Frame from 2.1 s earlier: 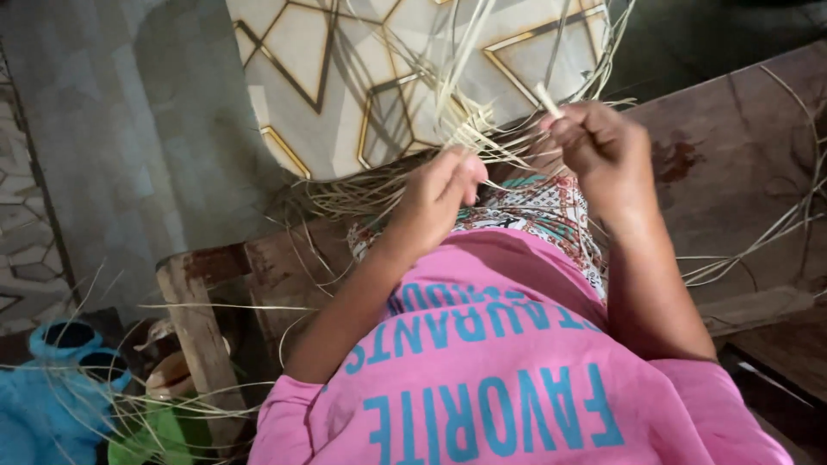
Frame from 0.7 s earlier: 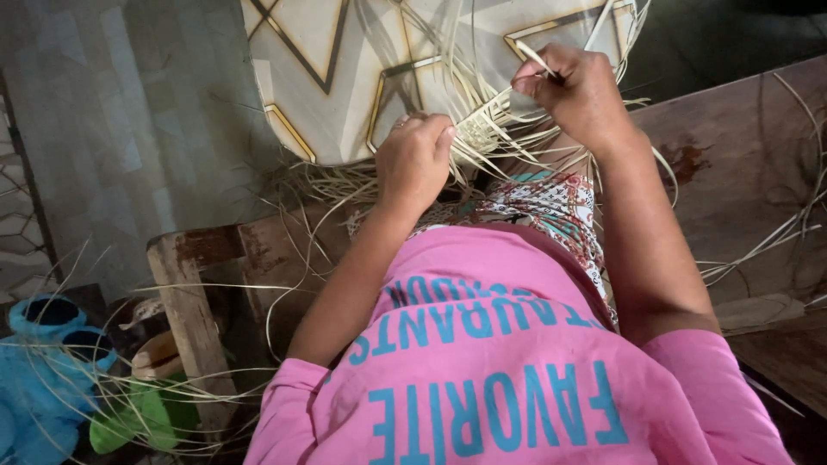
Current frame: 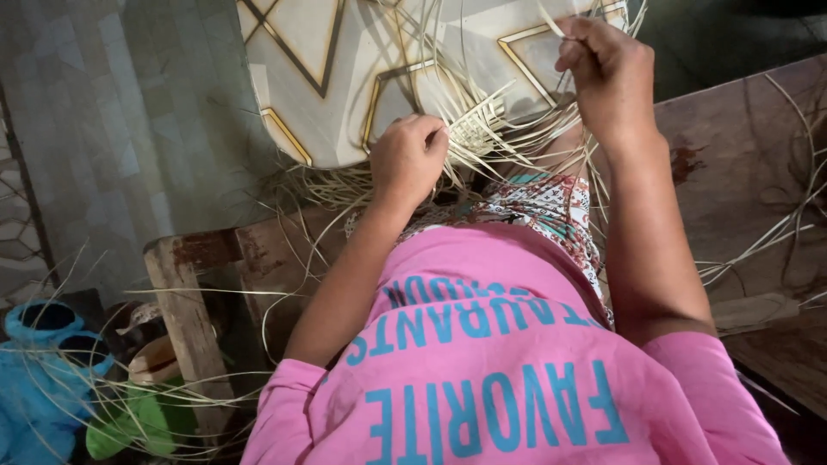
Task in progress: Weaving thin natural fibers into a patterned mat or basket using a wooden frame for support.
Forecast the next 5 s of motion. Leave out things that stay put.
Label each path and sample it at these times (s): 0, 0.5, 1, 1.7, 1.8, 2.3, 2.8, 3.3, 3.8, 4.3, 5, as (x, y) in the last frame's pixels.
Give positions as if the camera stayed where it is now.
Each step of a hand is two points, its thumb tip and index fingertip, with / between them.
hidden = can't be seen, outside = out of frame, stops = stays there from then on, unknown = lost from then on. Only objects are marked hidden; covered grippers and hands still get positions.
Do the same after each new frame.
woven straw piece with long loose strands: (473, 129) (462, 143) (462, 146) (460, 149) (461, 149) (465, 147) (464, 137) (473, 126) (467, 130) (460, 137) (462, 142)
left hand: (440, 131)/(443, 145) (444, 133)/(447, 135) (446, 133)/(451, 137) (438, 138)/(448, 140) (439, 137)/(443, 151) (443, 130)/(441, 139) (455, 131)/(451, 135) (443, 128)/(443, 135) (450, 123)/(444, 127) (448, 125)/(443, 126) (444, 132)/(443, 135)
right hand: (574, 51)/(557, 43) (480, 133)/(466, 136) (456, 125)/(459, 120) (455, 125)/(453, 120) (456, 125)/(456, 120) (464, 120)/(457, 119) (484, 118)/(481, 121) (641, 28)/(647, 19) (501, 90)/(484, 94) (479, 100)/(462, 114) (448, 123)/(448, 123)

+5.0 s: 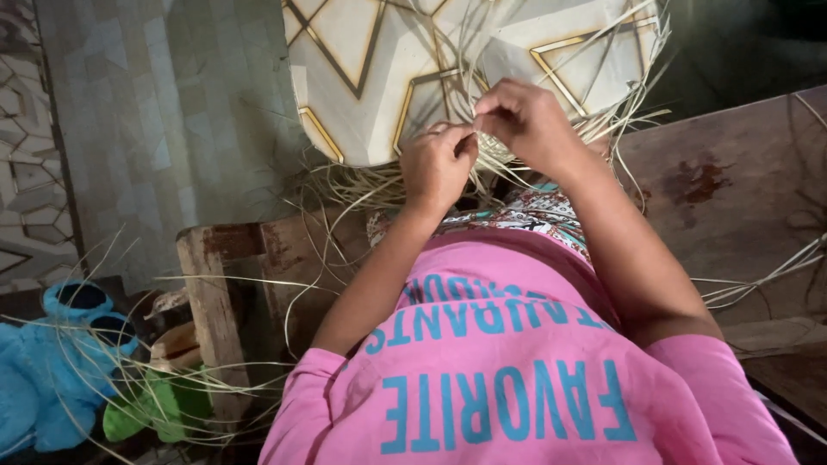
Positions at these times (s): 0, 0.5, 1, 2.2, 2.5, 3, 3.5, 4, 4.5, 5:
left hand: (472, 136)/(471, 139) (473, 135)/(474, 133) (474, 131)/(473, 129) (483, 130)/(475, 133) (488, 129)/(483, 127) (487, 128)/(481, 130) (485, 131)/(473, 133) (497, 140)/(490, 138) (495, 129)/(481, 131) (493, 125)/(480, 131)
right hand: (477, 128)/(478, 127) (495, 146)/(497, 148) (513, 128)/(507, 131) (517, 127)/(528, 118) (490, 126)/(490, 118) (501, 156)/(497, 147) (500, 143)/(513, 137) (510, 135)/(503, 137) (504, 129)/(503, 120) (504, 146)/(524, 158)

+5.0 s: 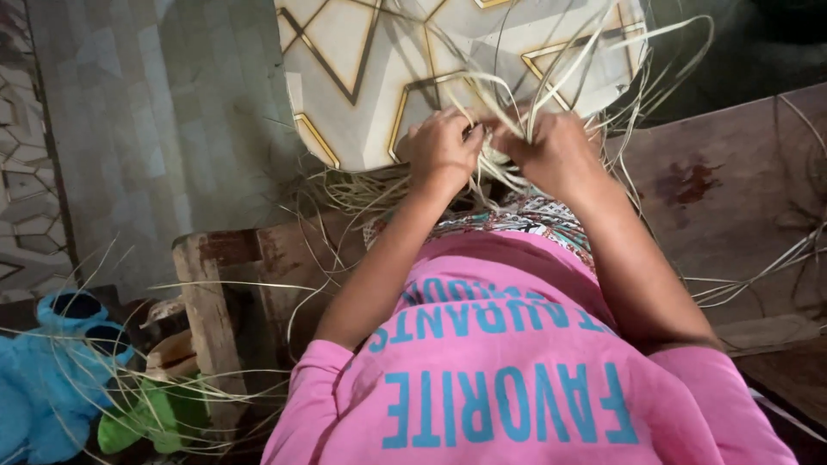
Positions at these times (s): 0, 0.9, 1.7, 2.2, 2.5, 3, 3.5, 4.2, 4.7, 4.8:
right hand: (498, 150)/(517, 161) (505, 141)/(513, 134) (495, 144)/(492, 145) (510, 121)/(509, 116) (506, 126)/(501, 116) (508, 160)/(508, 140) (503, 160)/(516, 150) (502, 119)/(507, 130) (505, 159)/(499, 131) (504, 169)/(500, 134)

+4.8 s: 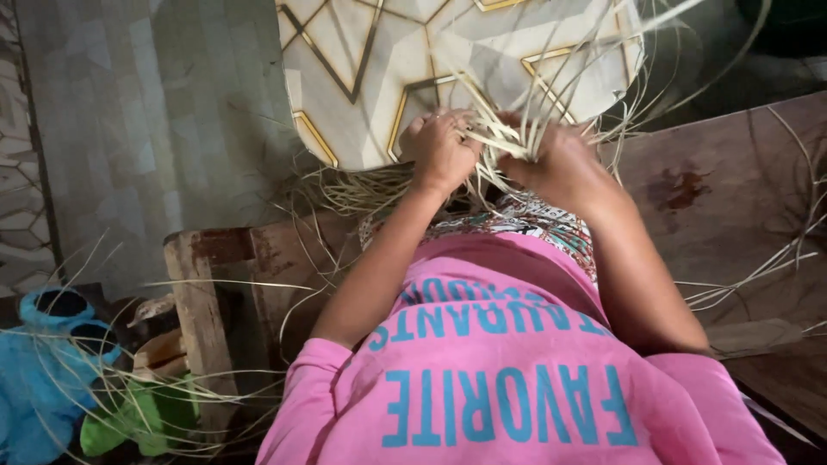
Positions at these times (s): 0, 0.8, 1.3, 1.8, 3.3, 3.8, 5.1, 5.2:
left hand: (481, 133)/(470, 127) (486, 136)/(474, 122) (486, 139)/(484, 133) (479, 132)/(474, 138) (507, 132)/(484, 131) (504, 128)/(485, 136) (486, 142)/(481, 142) (485, 141)/(479, 144)
right hand: (505, 170)/(501, 136) (500, 155)/(520, 146) (500, 143)/(501, 166) (496, 150)/(496, 155) (512, 111)/(510, 100) (497, 110)/(528, 117) (513, 167)/(526, 154) (513, 168)/(529, 156)

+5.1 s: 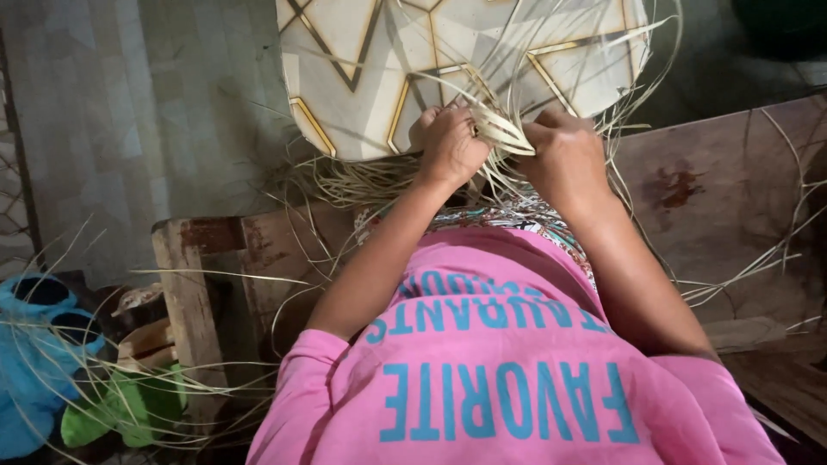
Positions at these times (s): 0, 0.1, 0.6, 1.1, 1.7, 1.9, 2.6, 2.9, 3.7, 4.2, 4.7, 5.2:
left hand: (488, 136)/(483, 136) (487, 135)/(481, 138) (498, 130)/(484, 131) (511, 132)/(491, 122) (509, 128)/(495, 140) (509, 127)/(489, 137) (509, 129)/(489, 135) (509, 125)/(484, 127) (507, 129)/(480, 138) (509, 131)/(483, 133) (510, 132)/(485, 134) (516, 128)/(496, 133)
right hand: (514, 162)/(528, 150) (514, 163)/(531, 152) (499, 145)/(507, 165) (504, 110)/(542, 121) (517, 88)/(521, 69) (519, 96)/(532, 95) (513, 109)/(527, 108) (510, 114)/(553, 107) (496, 161)/(510, 144) (517, 150)/(533, 144) (512, 158)/(536, 164) (518, 109)/(523, 111)

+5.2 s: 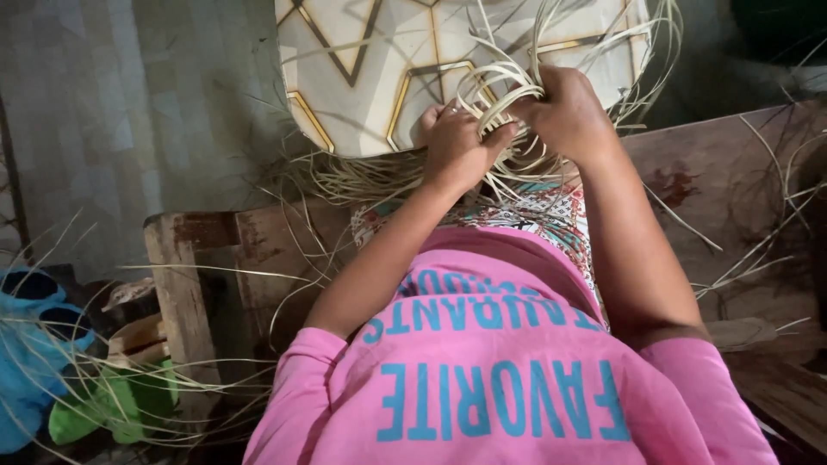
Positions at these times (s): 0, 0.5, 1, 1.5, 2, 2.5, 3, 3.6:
woven straw piece with long loose strands: (494, 124) (497, 123) (488, 121) (494, 131) (497, 123) (490, 121) (490, 120) (475, 124)
left hand: (516, 125)/(496, 130) (502, 135)/(499, 128) (511, 129)/(488, 123) (506, 127)/(491, 121) (505, 128)/(503, 103) (507, 125)/(488, 125) (501, 117)/(495, 106) (478, 100)/(474, 88)
right hand: (519, 106)/(524, 108) (527, 126)/(544, 100) (516, 107)/(540, 113) (523, 158)/(534, 143) (565, 112)/(579, 96) (518, 105)/(533, 121) (636, 139)/(634, 135) (598, 126)/(597, 100)

